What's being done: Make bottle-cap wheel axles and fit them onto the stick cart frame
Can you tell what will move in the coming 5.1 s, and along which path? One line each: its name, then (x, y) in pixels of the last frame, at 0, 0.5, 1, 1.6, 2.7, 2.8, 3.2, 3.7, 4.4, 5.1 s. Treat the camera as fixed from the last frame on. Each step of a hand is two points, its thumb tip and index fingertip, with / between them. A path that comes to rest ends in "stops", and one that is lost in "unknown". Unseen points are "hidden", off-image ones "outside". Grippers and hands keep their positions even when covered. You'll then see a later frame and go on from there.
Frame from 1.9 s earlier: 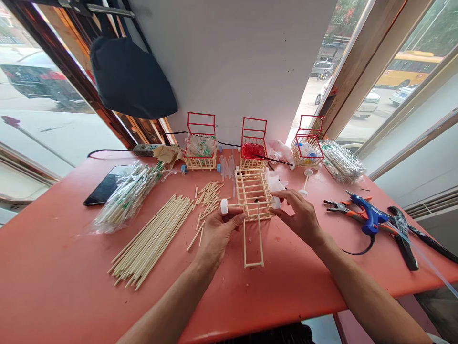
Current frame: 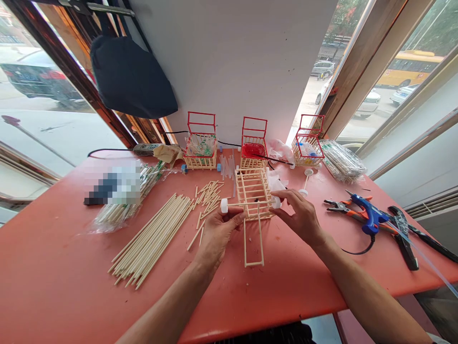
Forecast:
left hand: (249, 213)/(242, 212) (248, 213)/(243, 212) (248, 213)/(243, 211) (249, 213)/(243, 211) (245, 215)/(240, 211) (241, 217)/(237, 210) (221, 200)/(218, 192) (235, 206)/(243, 195) (234, 206)/(246, 200) (234, 205)/(241, 207)

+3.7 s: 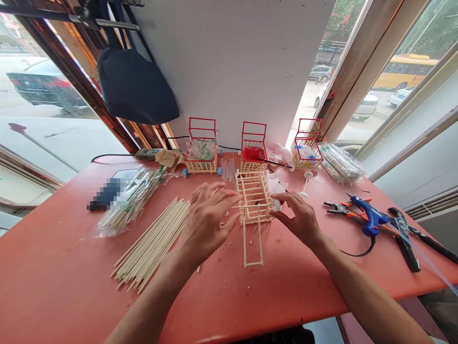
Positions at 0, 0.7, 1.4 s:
left hand: (235, 209)/(243, 198) (235, 210)/(246, 204) (235, 208)/(242, 210)

